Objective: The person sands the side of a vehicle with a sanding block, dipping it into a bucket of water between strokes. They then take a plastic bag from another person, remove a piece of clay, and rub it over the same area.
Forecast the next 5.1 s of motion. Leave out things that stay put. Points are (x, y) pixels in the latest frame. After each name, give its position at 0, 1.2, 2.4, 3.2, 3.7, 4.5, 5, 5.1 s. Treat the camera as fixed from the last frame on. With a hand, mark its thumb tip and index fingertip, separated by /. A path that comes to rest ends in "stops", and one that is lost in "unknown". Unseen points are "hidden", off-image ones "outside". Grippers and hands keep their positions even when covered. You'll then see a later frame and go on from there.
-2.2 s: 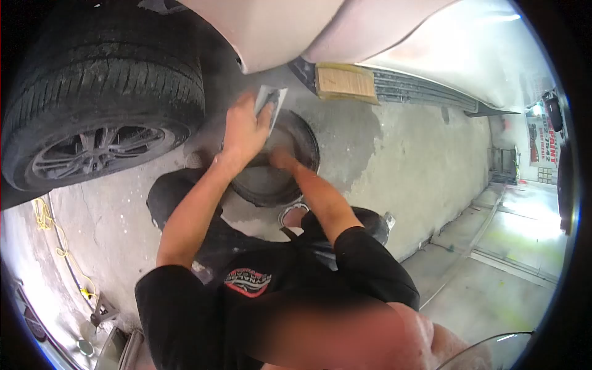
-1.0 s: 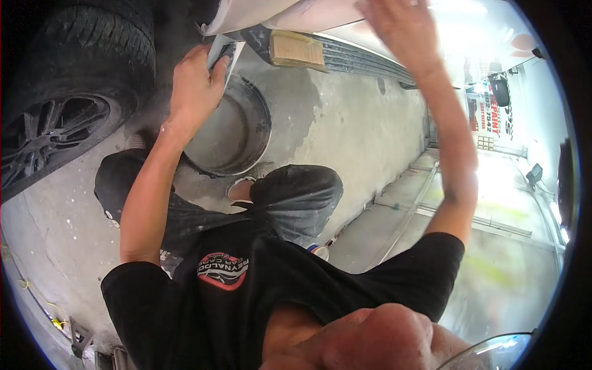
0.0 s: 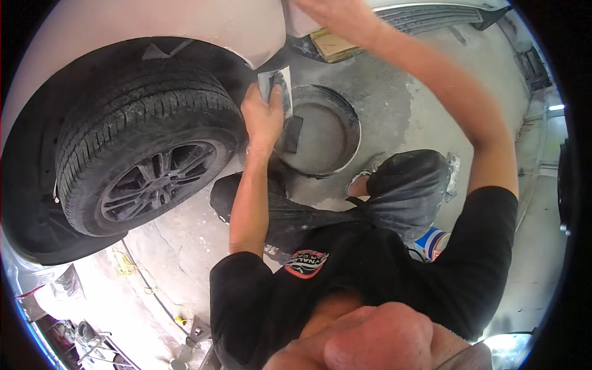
folded grey sandpaper pad: (276, 89) (309, 91) (292, 7) outside outside (300, 1) outside outside
left hand: (278, 88)/(272, 87) (312, 91)/(307, 93) (308, 17)/outside (310, 2)/outside outside (307, 2)/outside outside outside
right hand: (318, 12)/outside (324, 96)/(317, 85) (356, 98)/(343, 95) (352, 111)/(343, 101) (354, 114)/(347, 99) (347, 116)/(342, 99) (338, 117)/(336, 95) (337, 118)/(335, 98)

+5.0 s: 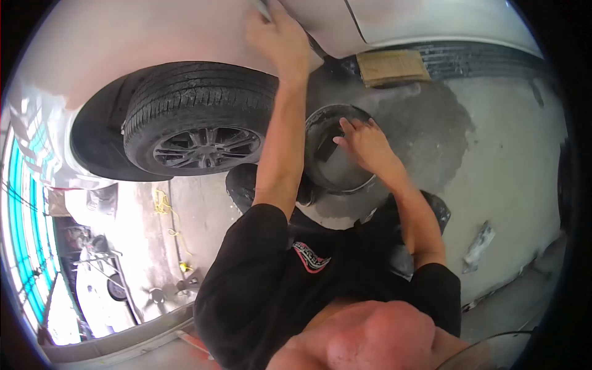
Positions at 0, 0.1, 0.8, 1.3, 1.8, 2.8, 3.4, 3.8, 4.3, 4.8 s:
folded grey sandpaper pad: (264, 10) (278, 18) (301, 37) (297, 26) (302, 25) hidden hidden (299, 29) (317, 67) (284, 93)
left hand: (279, 8)/(280, 14) (292, 18)/(293, 24) (308, 35)/(305, 33) (304, 18)/(286, 7) (300, 19)/(274, 3) (294, 11)/outside (303, 25)/(278, 9) (298, 27)/(277, 11) (318, 72)/(315, 64) (282, 92)/(285, 90)
right hand: (338, 140)/(345, 121) (337, 142)/(345, 122) (341, 143)/(345, 122) (339, 148)/(340, 125) (339, 147)/(341, 125) (344, 154)/(346, 131) (342, 155)/(345, 133) (346, 158)/(348, 136) (341, 160)/(346, 153) (359, 175)/(362, 173)

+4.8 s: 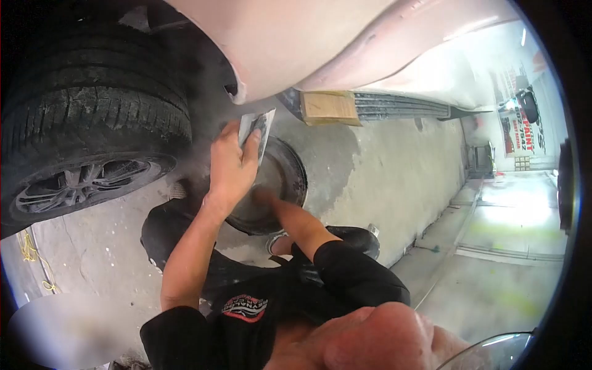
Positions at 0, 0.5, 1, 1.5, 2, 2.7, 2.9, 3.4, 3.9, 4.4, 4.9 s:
folded grey sandpaper pad: (256, 131) (247, 129) (254, 131) (256, 129) (290, 113) (355, 78) (358, 74) (379, 72) (363, 72) (354, 76) (370, 72)
left hand: (256, 131)/(254, 126) (247, 132)/(244, 128) (252, 133)/(248, 124) (254, 134)/(252, 123) (286, 130)/(287, 105) (359, 88)/(357, 54) (358, 86)/(358, 54) (380, 77)/(380, 57) (356, 76)/(359, 51) (361, 75)/(358, 55) (365, 77)/(370, 48)
right hand: (253, 200)/(254, 197) (333, 127)/(334, 120) (385, 69)/(354, 37) (321, 112)/(317, 89) (288, 165)/(294, 123) (357, 96)/(358, 74) (360, 91)/(354, 72) (369, 93)/(366, 73) (358, 96)/(359, 75) (353, 90)/(353, 73) (361, 92)/(361, 74)

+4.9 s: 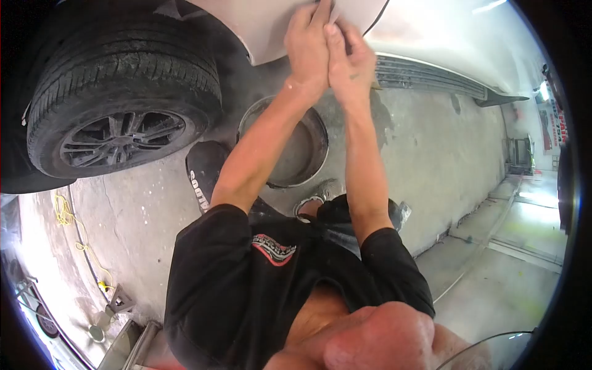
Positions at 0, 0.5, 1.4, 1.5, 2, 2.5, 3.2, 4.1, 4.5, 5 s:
folded grey sandpaper pad: (333, 13) (337, 11) (327, 15) (337, 8) (323, 19) (328, 23) (326, 10) (331, 9) (316, 30) (323, 21)
left hand: (328, 17)/outside (335, 14)/(333, 3) (330, 21)/(326, 6) (337, 13)/outside (325, 31)/(322, 7) (328, 32)/(325, 11) (324, 16)/outside (330, 13)/outside (313, 41)/(311, 20) (325, 26)/(323, 11)
right hand: (325, 27)/(331, 18) (331, 24)/(333, 13) (325, 32)/(328, 22) (334, 19)/(332, 10) (324, 36)/(328, 24) (326, 40)/(329, 29) (321, 26)/(327, 16) (323, 24)/(327, 15) (310, 45)/(319, 28) (324, 34)/(328, 17)

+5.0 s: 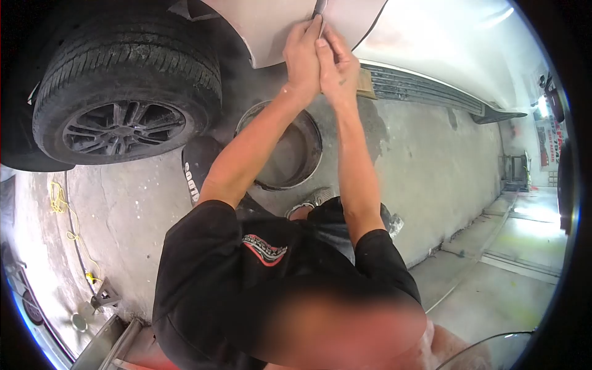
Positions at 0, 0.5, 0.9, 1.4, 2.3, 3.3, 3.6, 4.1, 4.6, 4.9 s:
folded grey sandpaper pad: (321, 27) (324, 23) (327, 23) (326, 21) (325, 21) (322, 25) (304, 53) (263, 84) (251, 80) (261, 78)
left hand: (322, 32)/(321, 19) (326, 19)/(327, 20) (325, 19)/(323, 12) (324, 24)/(325, 7) (326, 21)/(325, 19) (325, 22)/(325, 19) (306, 61)/(306, 46) (261, 87)/(265, 76) (249, 83)/(253, 72) (258, 81)/(259, 76)
right hand: (320, 39)/(325, 24) (321, 37)/(325, 23) (324, 38)/(328, 21) (322, 36)/(328, 20) (321, 36)/(324, 20) (322, 36)/(328, 22) (307, 66)/(309, 55) (282, 163)/(284, 162) (290, 118)/(287, 119) (339, 33)/(323, 25)

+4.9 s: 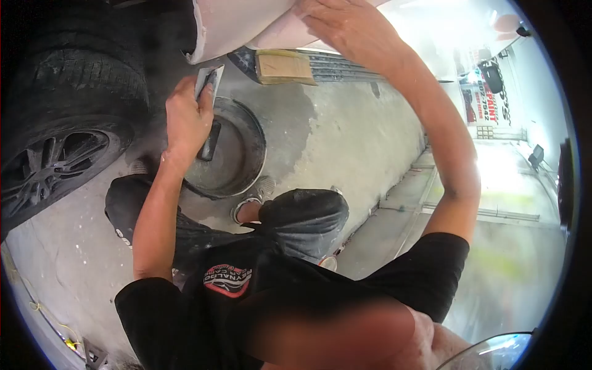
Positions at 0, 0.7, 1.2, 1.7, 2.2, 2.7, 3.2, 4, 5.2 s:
folded grey sandpaper pad: (209, 81) (212, 85) (245, 60) (303, 41) (321, 16) (330, 14) (336, 11) (317, 26) (330, 12)
left hand: (207, 86)/(206, 78) (210, 89)/(211, 77) (241, 80)/(244, 54) (307, 49)/(302, 19) (320, 30)/(322, 7) (329, 23)/(329, 4) (335, 19)/outside (315, 39)/(316, 15) (326, 23)/outside
right hand: (323, 30)/(300, 17) (294, 35)/(296, 8) (262, 81)/(252, 62) (307, 51)/(303, 30) (317, 31)/(317, 16) (321, 29)/(320, 14) (335, 24)/(327, 14) (321, 37)/(318, 23) (336, 27)/(326, 16)

